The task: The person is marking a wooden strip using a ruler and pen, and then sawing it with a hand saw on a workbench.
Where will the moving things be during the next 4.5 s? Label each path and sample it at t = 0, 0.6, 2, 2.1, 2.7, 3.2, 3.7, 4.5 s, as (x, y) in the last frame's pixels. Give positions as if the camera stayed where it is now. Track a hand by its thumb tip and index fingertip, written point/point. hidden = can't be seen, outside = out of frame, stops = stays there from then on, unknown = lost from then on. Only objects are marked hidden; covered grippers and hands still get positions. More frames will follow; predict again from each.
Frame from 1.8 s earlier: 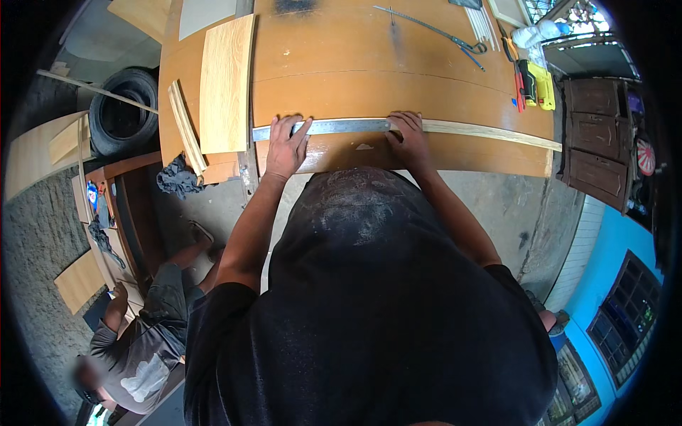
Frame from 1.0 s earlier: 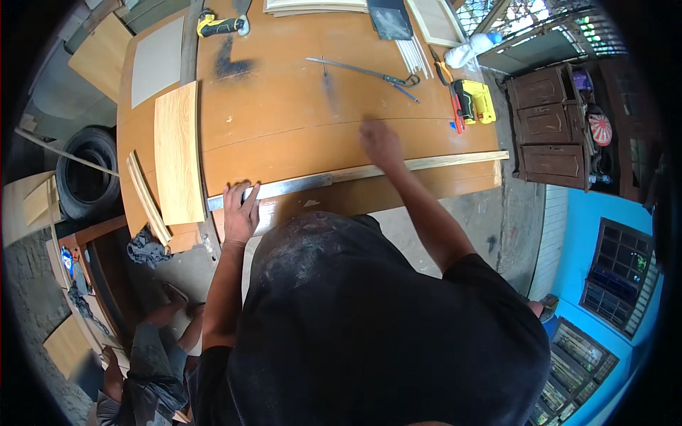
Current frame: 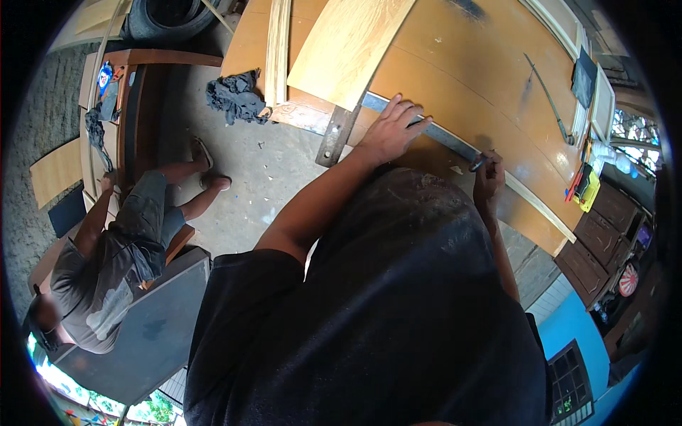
steel ruler: (435, 132) (425, 127) (417, 124) (417, 124) (419, 124) (420, 124) (422, 127) (424, 131)
blue pen: (481, 163) (495, 157) (473, 134) (473, 134) (473, 134) (476, 148) (482, 162) (485, 161)
right hand: (484, 158)/(482, 150) (482, 146)/(479, 147) (452, 128)/(451, 127) (452, 128)/(452, 128) (451, 129)/(451, 128) (455, 135)/(455, 128) (465, 165)/(469, 153) (469, 163)/(474, 153)

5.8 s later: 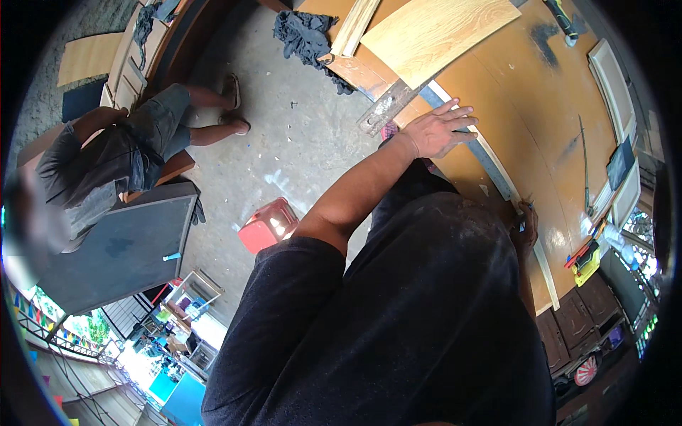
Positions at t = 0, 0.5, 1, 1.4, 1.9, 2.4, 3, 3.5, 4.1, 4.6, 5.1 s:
steel ruler: (476, 146) (475, 150) (471, 148) (467, 152) (463, 151) (460, 147) (457, 149) (454, 148) (460, 162) (463, 147) (466, 147)
blue pen: (524, 216) (520, 211) (515, 208) (515, 204) (515, 203) (515, 200) (501, 194) (495, 189) (504, 196) (503, 193) (508, 189)
left hand: (455, 141)/(474, 136) (451, 139)/(471, 136) (448, 136)/(469, 132) (441, 141)/(464, 139) (435, 136)/(459, 139) (434, 131)/(446, 133) (426, 165)/(437, 143) (434, 170)/(447, 145) (443, 160)/(463, 151) (447, 147)/(469, 139) (442, 145)/(471, 140)
right hand: (519, 221)/(521, 204) (517, 216)/(519, 202) (508, 208)/(518, 196) (501, 205)/(515, 195) (507, 202)/(514, 194) (510, 204)/(514, 194) (487, 206)/(495, 198) (481, 205)/(488, 196) (488, 210)/(494, 202) (491, 201)/(496, 196) (493, 197)/(498, 193)

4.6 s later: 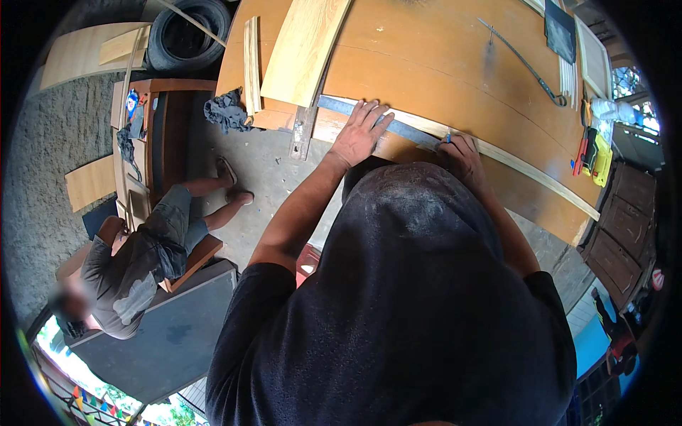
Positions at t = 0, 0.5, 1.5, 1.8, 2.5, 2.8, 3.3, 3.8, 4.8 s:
steel ruler: (388, 125) (391, 123) (393, 123) (392, 121) (396, 121) (400, 114) (405, 106) (410, 108) (397, 111)
blue pen: (449, 141) (452, 135) (453, 133) (452, 133) (455, 135) (461, 133) (472, 132) (474, 134) (462, 135)
left hand: (378, 133)/(392, 114) (375, 134)/(394, 114) (379, 132)/(393, 113) (382, 130)/(393, 113) (382, 130)/(393, 112) (385, 127)/(398, 108) (390, 117)/(404, 99) (392, 120)/(405, 102) (383, 123)/(395, 106)
right hand: (441, 155)/(443, 148) (443, 150)/(445, 144) (444, 149)/(446, 142) (446, 147)/(446, 140) (447, 146)/(448, 138) (451, 144)/(454, 137) (461, 139)/(461, 130) (463, 139)/(464, 130) (453, 141)/(456, 132)

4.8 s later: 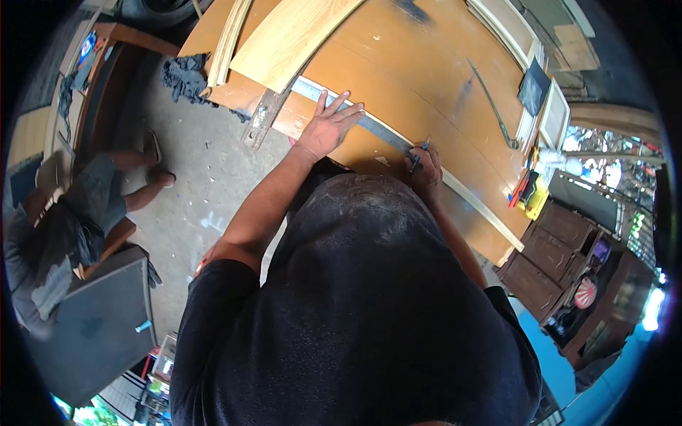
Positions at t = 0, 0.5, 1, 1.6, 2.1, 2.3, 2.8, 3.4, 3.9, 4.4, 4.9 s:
blue pen: (419, 155) (433, 165) (430, 159) (398, 124) (397, 123) (398, 123) (400, 124) (405, 161) (369, 172) (353, 163) (352, 163)
left hand: (344, 127)/(362, 114) (344, 124)/(358, 113) (343, 123)/(356, 113) (344, 122)/(355, 112) (344, 122)/(356, 112) (344, 122)/(356, 112) (345, 122)/(356, 112) (347, 132)/(360, 129) (350, 124)/(372, 111) (358, 130)/(376, 111) unknown
right hand: (408, 159)/(414, 151) (427, 170)/(428, 161) (426, 161)/(426, 152) (387, 123)/(385, 122) (386, 123)/(385, 121) (386, 123)/(384, 122) (390, 124)/(387, 121) (389, 178)/(395, 168) (347, 178)/(357, 176) (330, 161)/(340, 164) (330, 162)/(339, 164)

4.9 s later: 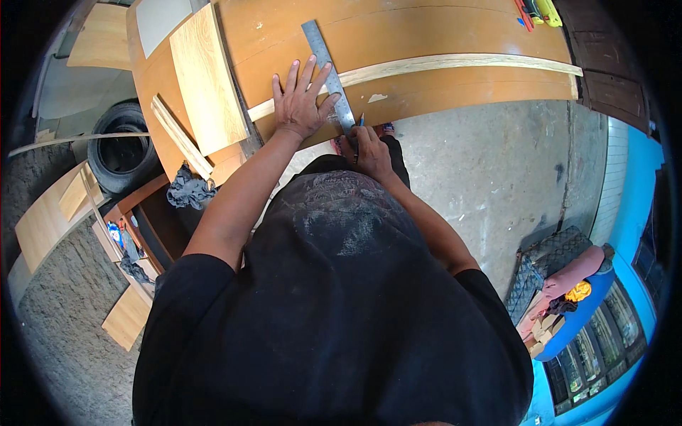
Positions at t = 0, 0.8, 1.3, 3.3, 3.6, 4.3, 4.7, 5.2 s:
steel ruler: (331, 78) (334, 81) (334, 82) hidden hidden (334, 89) (327, 71) (409, 22)
blue pen: (361, 124) (360, 123) (360, 123) (359, 84) (358, 84) (366, 97) (360, 101) (450, 84)
right hand: (344, 139)/(352, 134) (342, 138)/(353, 134) (343, 137)/(354, 133) (357, 77)/(356, 73) (356, 76)/(356, 71) (356, 96)/(357, 91) (354, 116)/(360, 107) (428, 76)/(434, 70)

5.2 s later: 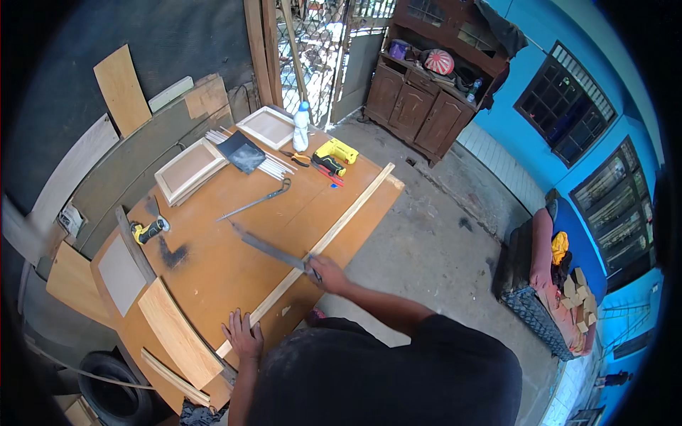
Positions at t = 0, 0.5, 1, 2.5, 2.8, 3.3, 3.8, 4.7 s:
steel ruler: (273, 251) (270, 212) (278, 212) stops
blue pen: (315, 273) (299, 265) (282, 257) (305, 180) stops
long wooden strip: (311, 257) (312, 257) (303, 255) (282, 262) (282, 262) (272, 273) (259, 287) (258, 287)
thin hand saw: (257, 201) (257, 201) (257, 201) (251, 203) (243, 189) (254, 309) (247, 346) (235, 353)
left hand: (258, 325)/(247, 314) (260, 328)/(249, 315) (262, 314)/(249, 304) (253, 360)/(240, 353) (238, 367)/(224, 359) (222, 349)/(211, 336) (210, 351)/(203, 338) (223, 338)/(214, 328)
right hand: (309, 274)/(309, 267) (299, 215)/(297, 211) (298, 273)/(290, 262) (276, 196)/(271, 193) (276, 201)/(273, 196) (287, 324)/(288, 322) (288, 356)/(290, 351) (273, 369)/(268, 357)

